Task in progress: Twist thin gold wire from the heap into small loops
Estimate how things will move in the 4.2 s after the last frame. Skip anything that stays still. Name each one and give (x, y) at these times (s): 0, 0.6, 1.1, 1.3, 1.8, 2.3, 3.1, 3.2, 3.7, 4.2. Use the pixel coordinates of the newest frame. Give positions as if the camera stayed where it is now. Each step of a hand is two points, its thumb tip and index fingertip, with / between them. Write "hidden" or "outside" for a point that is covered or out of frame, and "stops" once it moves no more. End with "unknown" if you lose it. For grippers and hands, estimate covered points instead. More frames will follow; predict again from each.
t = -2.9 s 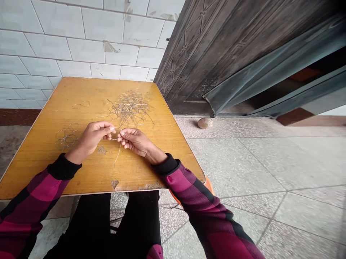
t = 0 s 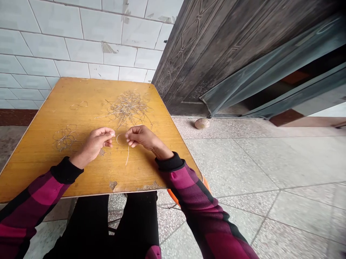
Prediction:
thin gold wire: hidden hidden hidden hidden hidden hidden (122, 124) (122, 127) (123, 134) (124, 144)
left hand: (116, 134)/(115, 134) (117, 136)/(115, 137) (72, 127)/(71, 125) (52, 137)/(54, 138) (58, 131)/(60, 132) (68, 116)/(70, 116) (106, 131)/(105, 131) (113, 136)/(112, 138) (118, 143)/(118, 144) (119, 139)/(119, 138)
right hand: (124, 137)/(126, 138) (131, 136)/(138, 139) (132, 126)/(137, 131) (130, 127)/(136, 132) (130, 129)/(134, 133) (130, 129)/(134, 134) (133, 120)/(134, 126) (134, 120)/(133, 125) (129, 126)/(129, 129) (125, 131)/(128, 134)

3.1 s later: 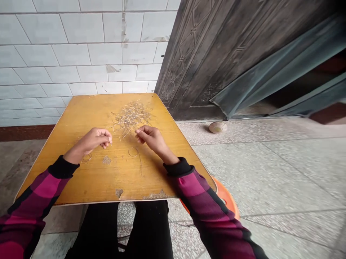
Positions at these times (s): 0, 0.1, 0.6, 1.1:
thin gold wire: (125, 134) (126, 137) (127, 143) (129, 153)
left hand: (112, 141)/(111, 141) (117, 146)/(117, 147) (123, 152)/(123, 152) (124, 148)/(124, 147)
right hand: (135, 130)/(137, 135) (135, 130)/(136, 135) (132, 136)/(133, 138) (128, 141)/(132, 143)

